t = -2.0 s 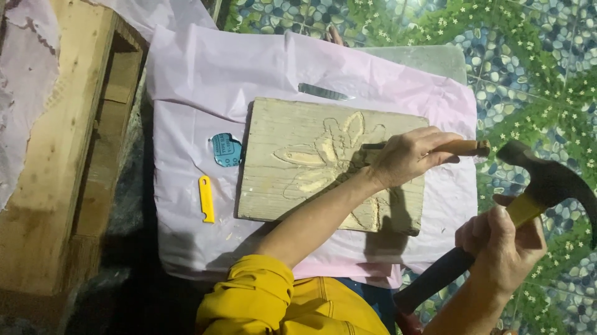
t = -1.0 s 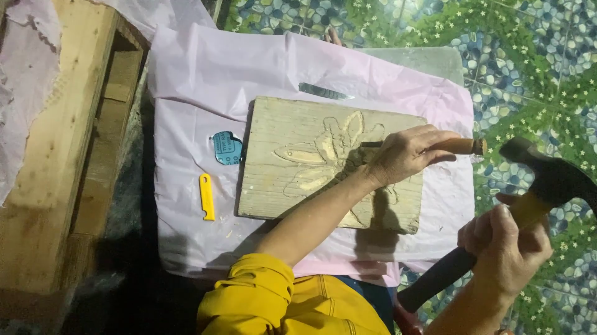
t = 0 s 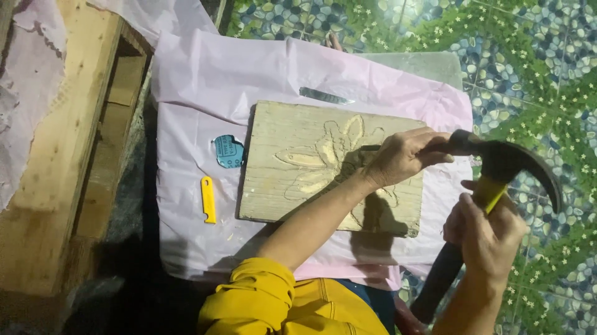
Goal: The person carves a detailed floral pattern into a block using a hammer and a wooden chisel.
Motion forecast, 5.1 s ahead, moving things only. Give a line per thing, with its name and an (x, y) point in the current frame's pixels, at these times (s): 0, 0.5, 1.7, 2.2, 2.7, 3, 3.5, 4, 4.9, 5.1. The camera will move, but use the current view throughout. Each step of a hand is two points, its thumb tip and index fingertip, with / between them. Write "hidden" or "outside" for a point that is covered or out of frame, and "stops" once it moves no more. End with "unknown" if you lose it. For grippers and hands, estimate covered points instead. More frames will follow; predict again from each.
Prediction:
black and yellow claw hammer: (486, 197) (495, 202) (477, 209) (460, 211) (456, 211) (456, 208) (427, 194) (448, 192) (510, 115) (486, 118)
wooden-handled chisel: (422, 147) (423, 149) (388, 101) (354, 137) (357, 136) (349, 141) (355, 139) (405, 105) (404, 114) (405, 113)
left hand: (449, 157)/(456, 138) (451, 157)/(462, 139) (410, 113)/(409, 99) (363, 142)/(370, 129) (368, 141)/(372, 129) (359, 146)/(363, 132) (369, 146)/(368, 134) (423, 110)/(422, 99) (421, 121)/(419, 108) (422, 122)/(420, 108)
right hand: (468, 195)/(471, 184) (469, 198)/(476, 183) (460, 206)/(457, 197) (445, 211)/(439, 201) (443, 209)/(437, 201) (442, 206)/(436, 198) (419, 195)/(411, 187) (439, 192)/(431, 186) (485, 120)/(487, 118) (472, 126)/(469, 124)

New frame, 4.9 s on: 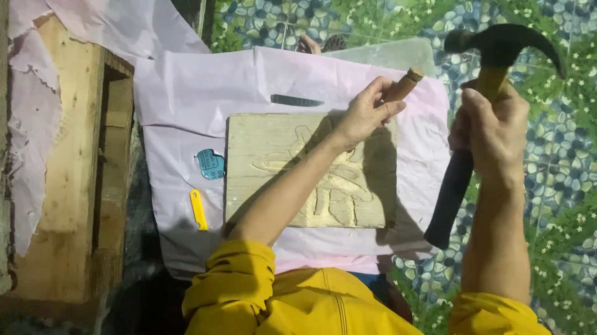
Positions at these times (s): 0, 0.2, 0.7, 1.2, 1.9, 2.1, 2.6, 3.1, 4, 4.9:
black and yellow claw hammer: (489, 88) (466, 95) (483, 90) (504, 74) (476, 80) (455, 87) (470, 82) (475, 80) (451, 87) (464, 84)
left hand: (403, 106)/(401, 93) (404, 108)/(402, 93) (402, 108)/(403, 92) (392, 107)/(394, 88) (385, 110)/(389, 86) (383, 112)/(388, 90) (381, 112)/(386, 91) (385, 108)/(390, 89) (388, 107)/(393, 86) (394, 108)/(401, 87)
right hand: (463, 98)/(466, 94) (453, 105)/(450, 103) (464, 101)/(462, 97) (478, 86)/(478, 78) (456, 92)/(456, 85) (444, 96)/(443, 90) (450, 95)/(448, 81) (453, 95)/(453, 87) (441, 99)/(438, 90) (448, 98)/(445, 88)

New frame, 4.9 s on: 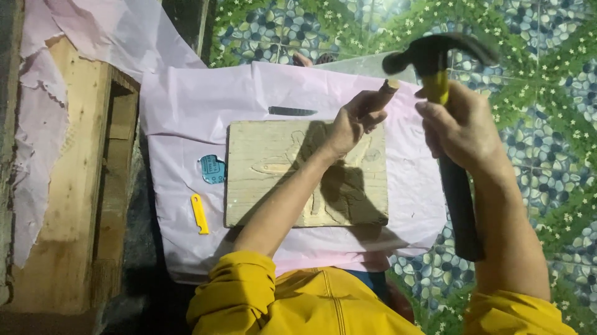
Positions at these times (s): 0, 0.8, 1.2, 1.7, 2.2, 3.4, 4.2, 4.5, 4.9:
black and yellow claw hammer: (437, 93) (449, 90) (455, 86) (436, 96) (443, 93) (434, 96) (447, 85) (440, 86) (442, 79)
right hand: (424, 106)/(421, 97) (431, 103)/(430, 97) (436, 98)/(435, 93) (423, 108)/(421, 103) (428, 106)/(426, 100) (423, 107)/(424, 102) (433, 96)/(434, 96) (428, 95)/(427, 95) (427, 90)/(428, 92)

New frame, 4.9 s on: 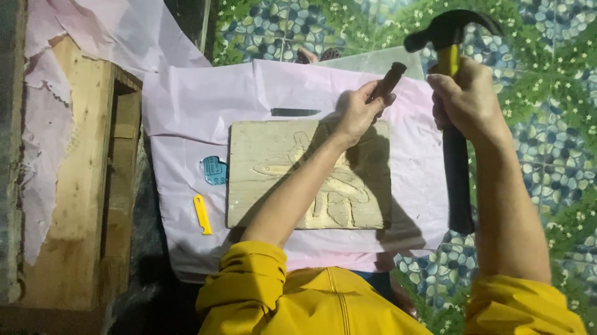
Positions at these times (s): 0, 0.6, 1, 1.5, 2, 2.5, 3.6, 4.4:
black and yellow claw hammer: (449, 67) (456, 94) (458, 100) (469, 108) (466, 114) (485, 120) (457, 98) (474, 104)
wooden-handled chisel: (379, 94) (382, 99) (373, 95) (349, 94) (381, 96) (362, 89) (381, 104) (382, 108)
left hand: (388, 102)/(389, 86) (389, 103)/(397, 89) (383, 99)/(388, 85) (363, 96)/(362, 79) (395, 99)/(400, 86) (378, 90)/(383, 82) (399, 110)/(397, 96) (401, 115)/(398, 98)
right hand: (432, 80)/(434, 81) (441, 105)/(440, 96) (442, 111)/(441, 103) (454, 116)/(451, 106) (450, 124)/(449, 115) (466, 130)/(465, 115) (447, 108)/(445, 103) (457, 113)/(455, 108)

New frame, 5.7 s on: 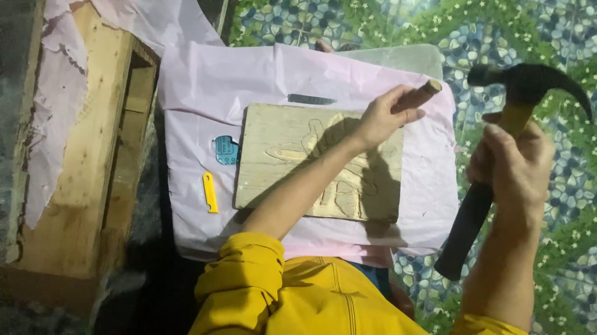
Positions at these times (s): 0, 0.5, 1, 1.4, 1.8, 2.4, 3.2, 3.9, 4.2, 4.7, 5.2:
black and yellow claw hammer: (513, 122) (485, 125) (447, 154) (426, 164) (412, 166) (415, 183) (440, 191) (444, 186) (442, 176) (447, 155) (468, 72)
wooden-handled chisel: (403, 105) (403, 104) (288, 107) (261, 133) (268, 135) (236, 150) (297, 119) (384, 88) (381, 84) (374, 84) (387, 86)
left hand: (422, 113)/(422, 102) (413, 114)/(422, 95) (303, 114)/(298, 97) (269, 138)/(262, 120) (276, 140)/(268, 125) (248, 148)/(237, 142) (315, 126)/(311, 110) (404, 94)/(407, 82) (398, 88)/(395, 78) (394, 87)/(387, 73) (407, 89)/(402, 87)
right hand: (488, 129)/(488, 123) (471, 133)/(467, 127) (439, 159)/(441, 149) (418, 171)/(431, 162) (401, 168)/(411, 163) (405, 182)/(409, 178) (432, 188)/(427, 184) (434, 185)/(432, 179) (431, 175)/(429, 170) (436, 155)/(432, 151) (456, 81)/(450, 84)

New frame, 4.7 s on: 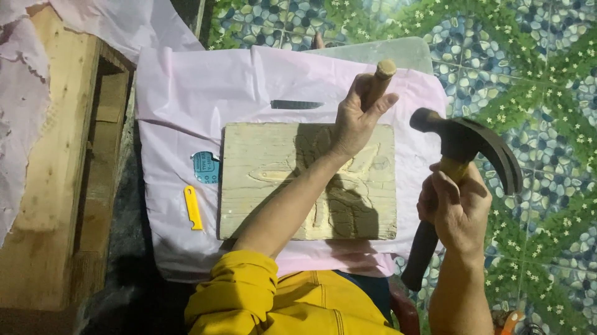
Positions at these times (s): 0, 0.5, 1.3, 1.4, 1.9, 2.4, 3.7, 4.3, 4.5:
black and yellow claw hammer: (452, 172) (475, 87) (468, 93) (471, 88) (464, 89) (468, 95) (468, 93) (478, 95) (465, 96)
wooden-handled chisel: (371, 96) (384, 96) (381, 92) (381, 90) (379, 91) (379, 91) (384, 103) stops
left hand: (393, 100)/(384, 84) (407, 101)/(400, 97) (400, 97)/(398, 90) (399, 97)/(397, 90) (396, 99)/(396, 90) (391, 93)/(395, 85) (400, 108)/(401, 102) (396, 102)/(399, 96) (404, 106)/(401, 102)
right hand: (440, 172)/(436, 168) (462, 96)/(455, 98) (460, 98)/(452, 101) (461, 93)/(454, 98) (456, 97)/(449, 96) (459, 100)/(453, 101) (459, 101)/(454, 103) (465, 102)/(462, 103) (456, 102)/(453, 102)

